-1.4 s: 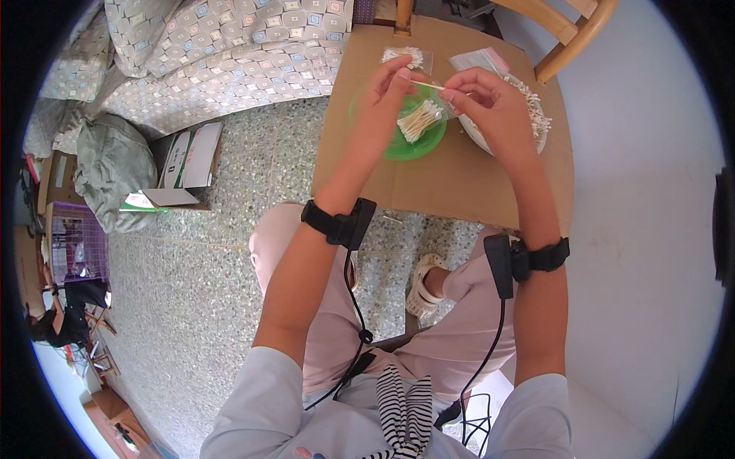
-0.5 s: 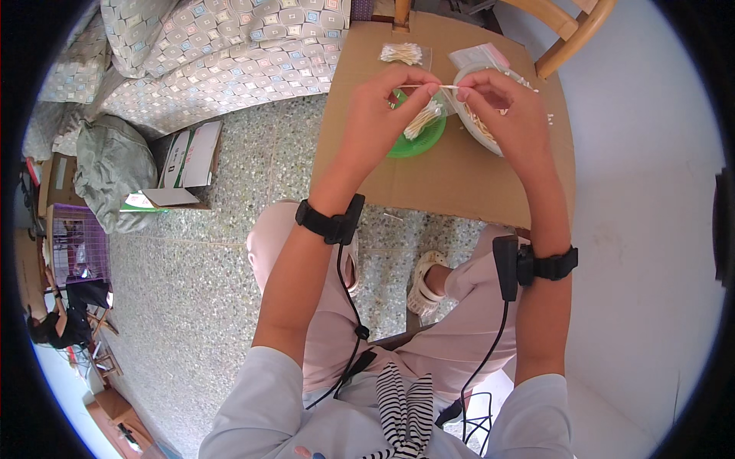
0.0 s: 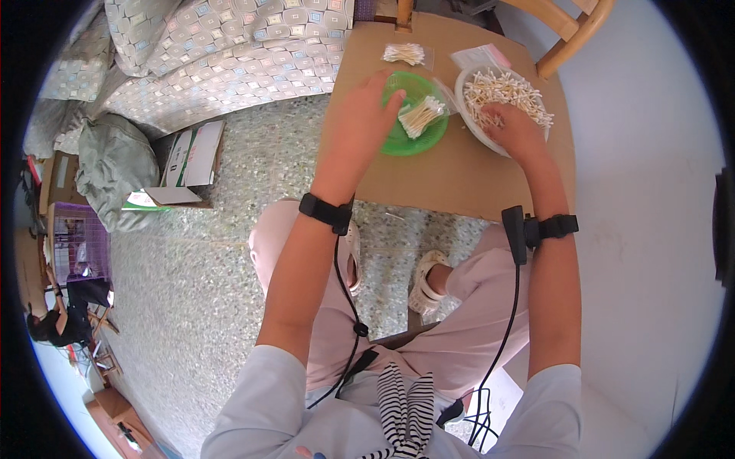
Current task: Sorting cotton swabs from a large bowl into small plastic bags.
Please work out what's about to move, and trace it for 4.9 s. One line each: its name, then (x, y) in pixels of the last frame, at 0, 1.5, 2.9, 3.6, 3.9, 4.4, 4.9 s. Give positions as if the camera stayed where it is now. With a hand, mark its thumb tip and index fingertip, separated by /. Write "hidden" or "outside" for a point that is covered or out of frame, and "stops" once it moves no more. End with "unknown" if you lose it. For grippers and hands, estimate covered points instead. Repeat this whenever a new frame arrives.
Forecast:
wooden cotton swab: hidden (439, 75) (454, 78) (453, 80) (493, 77) (454, 90) (434, 95)
left hand: (393, 91)/(388, 78) (420, 84)/(413, 74) (420, 90)/(422, 74) (429, 96)/(425, 76) (405, 85)/(398, 51) (405, 93)/(386, 50) (412, 117)/(405, 84)
right hand: (487, 119)/(487, 108) (458, 85)/(456, 76) (471, 88)/(477, 83) (480, 83)/(476, 71) (493, 81)/(489, 73) (473, 86)/(473, 81) (442, 96)/(443, 92)

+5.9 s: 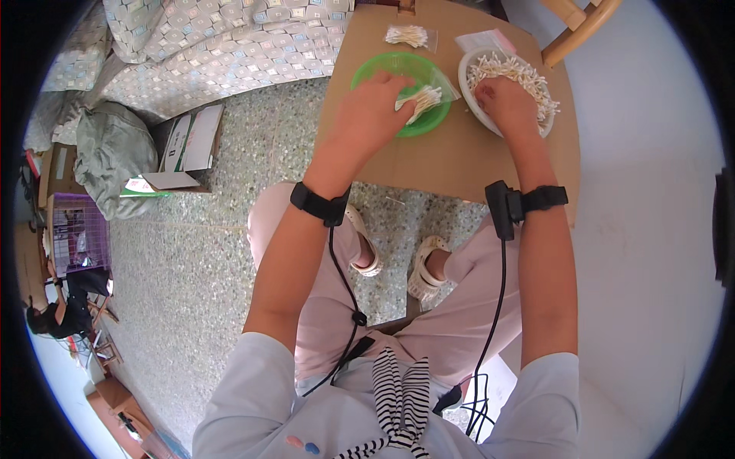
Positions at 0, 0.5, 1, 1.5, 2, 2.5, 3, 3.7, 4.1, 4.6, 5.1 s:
wooden cotton swab: hidden hidden (441, 49) (417, 84) (435, 56) (437, 71) (442, 57) (497, 42) (483, 36) (456, 44) (474, 57)
left hand: (412, 104)/(409, 87) (419, 97)/(411, 79) (423, 62)/(427, 46) (430, 87)/(441, 68) (417, 67)/(415, 53) (426, 75)/(420, 63) (430, 78)/(421, 71) (488, 55)/(473, 48) (469, 49)/(455, 44) (435, 61)/(422, 59) (468, 73)/(459, 72)
right hand: (481, 103)/(480, 96) (495, 62)/(496, 58) (441, 54)/(436, 41) (431, 81)/(429, 70) (462, 71)/(463, 64) (419, 96)/(428, 88) (452, 52)/(453, 54) (506, 30)/(502, 28) (494, 41)/(490, 37) (477, 46)/(473, 42) (488, 47)/(483, 41)

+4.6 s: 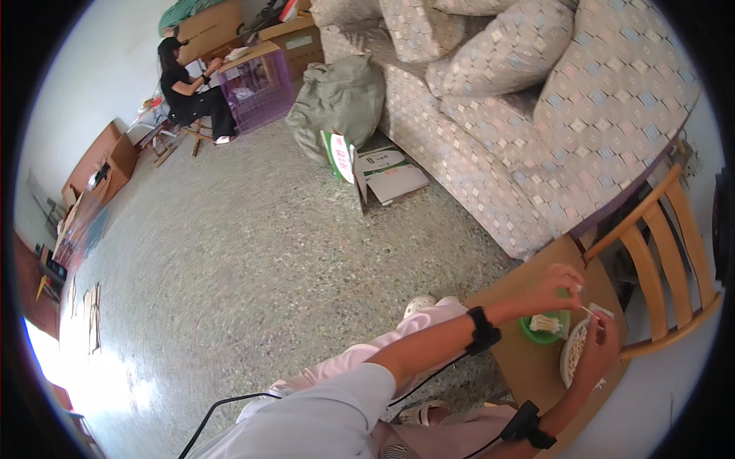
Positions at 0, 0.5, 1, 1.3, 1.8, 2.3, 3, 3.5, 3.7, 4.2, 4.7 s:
wooden cotton swab: (589, 311) (589, 324) (590, 314) (591, 317) (582, 311) (570, 314) (586, 322) (582, 323) (583, 321) (586, 327) (580, 325)
left hand: (573, 311)/(569, 304) (579, 330)/(575, 326) (577, 307)/(577, 305) (577, 311)/(577, 308) (575, 307)/(576, 303) (571, 311)/(573, 308) (570, 320)/(572, 323) (569, 312)/(565, 321) (567, 314)/(565, 318) (572, 321)/(570, 325) (571, 327)/(574, 321)
right hand: (596, 320)/(596, 316) (600, 324)/(600, 319) (594, 325)/(596, 319) (595, 330)/(596, 323) (588, 331)/(589, 324) (560, 334)/(563, 329) (592, 338)/(594, 331) (592, 339)/(594, 333) (591, 338)/(593, 333) (592, 338)/(595, 331) (596, 331)/(596, 324)

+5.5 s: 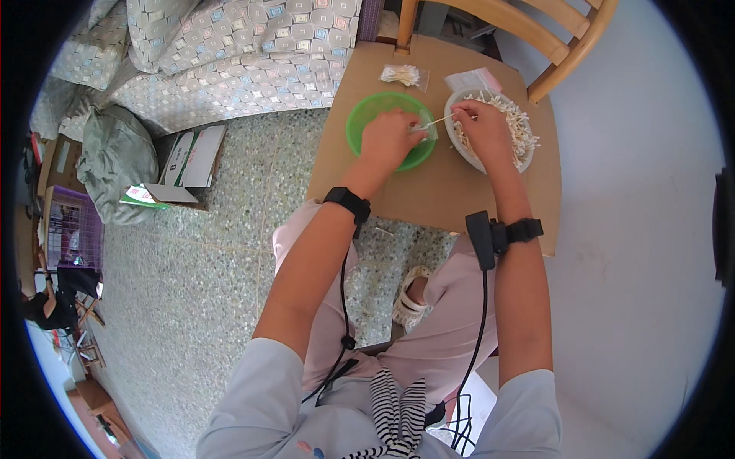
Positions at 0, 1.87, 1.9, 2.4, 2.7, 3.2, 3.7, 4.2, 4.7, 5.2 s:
wooden cotton swab: hidden (465, 109) (463, 108) (448, 111) (430, 107) (443, 96) (428, 118) (414, 111) (423, 109) (436, 116)
left hand: (423, 138)/(414, 125) (410, 122)/(420, 101) (414, 120)/(422, 97) (434, 133)/(434, 122) (439, 129)/(440, 120) (426, 116)/(427, 110) (411, 124)/(419, 110) (402, 117)/(406, 108) stops
right hand: (457, 111)/(456, 109) (474, 116)/(477, 114) (474, 114)/(477, 113) (448, 112)/(453, 110) (435, 120)/(438, 114) (457, 109)/(458, 102) (449, 124)/(445, 118) (432, 120)/(435, 114) (443, 117)/(446, 110) (452, 121)/(455, 113)

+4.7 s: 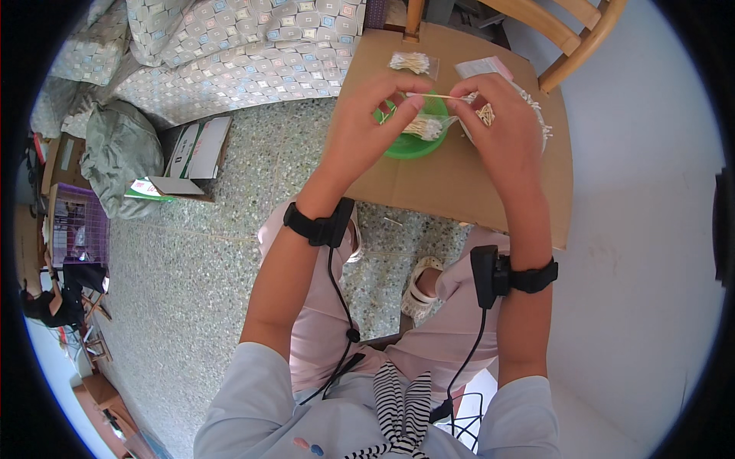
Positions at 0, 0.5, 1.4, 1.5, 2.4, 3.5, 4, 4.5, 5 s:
small clear bag of cotton swabs: (424, 127) (424, 127) (428, 129) (426, 128) (429, 128) (435, 123) stops
wooden cotton swab: (435, 95) (448, 103) (465, 117) (461, 119) (450, 115) hidden hidden hidden hidden
left hand: (421, 102)/(422, 97) (418, 107)/(418, 99) (436, 139)/(431, 124) (431, 136)/(426, 125) (427, 118)/(423, 112) (432, 112)/(429, 108) (428, 111)/(422, 111) (433, 108)/(428, 104) (437, 113)/(432, 110)
right hand: (456, 104)/(459, 97) (465, 108)/(467, 100) (483, 120)/(485, 119) (476, 124)/(479, 122) (469, 121)/(474, 121) (464, 118)/(455, 109) (489, 133)/(487, 124) (499, 107)/(502, 104) (500, 115)/(501, 99)

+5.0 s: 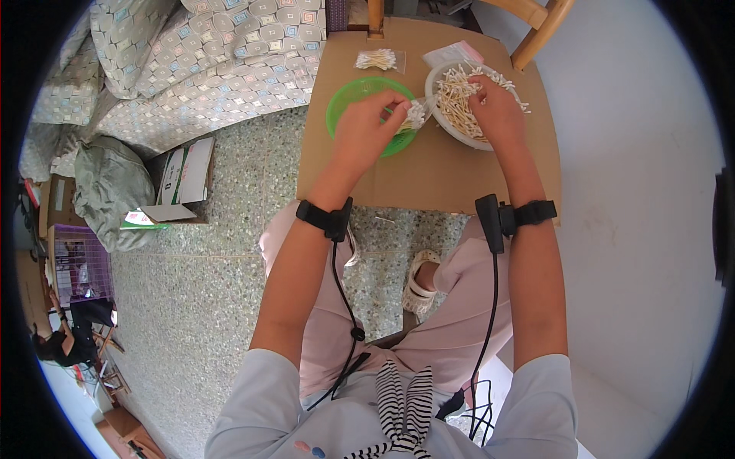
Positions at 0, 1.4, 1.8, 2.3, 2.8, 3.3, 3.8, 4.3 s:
wooden cotton swab: hidden (396, 96) (396, 89) (367, 83) (383, 79) (409, 96) (427, 108) hidden
left hand: (407, 107)/(402, 105) (397, 104)/(394, 95) (390, 91)/(386, 84) (359, 92)/(350, 82) (371, 96)/(365, 84) (390, 98)/(382, 91) (416, 116)/(403, 112) (410, 108)/(404, 109)
right hand: (474, 99)/(473, 82) (406, 111)/(408, 105) (403, 106)/(406, 100) (391, 92)/(387, 83) (412, 84)/(409, 73) (468, 107)/(468, 102) (432, 110)/(435, 107) (416, 107)/(414, 100)

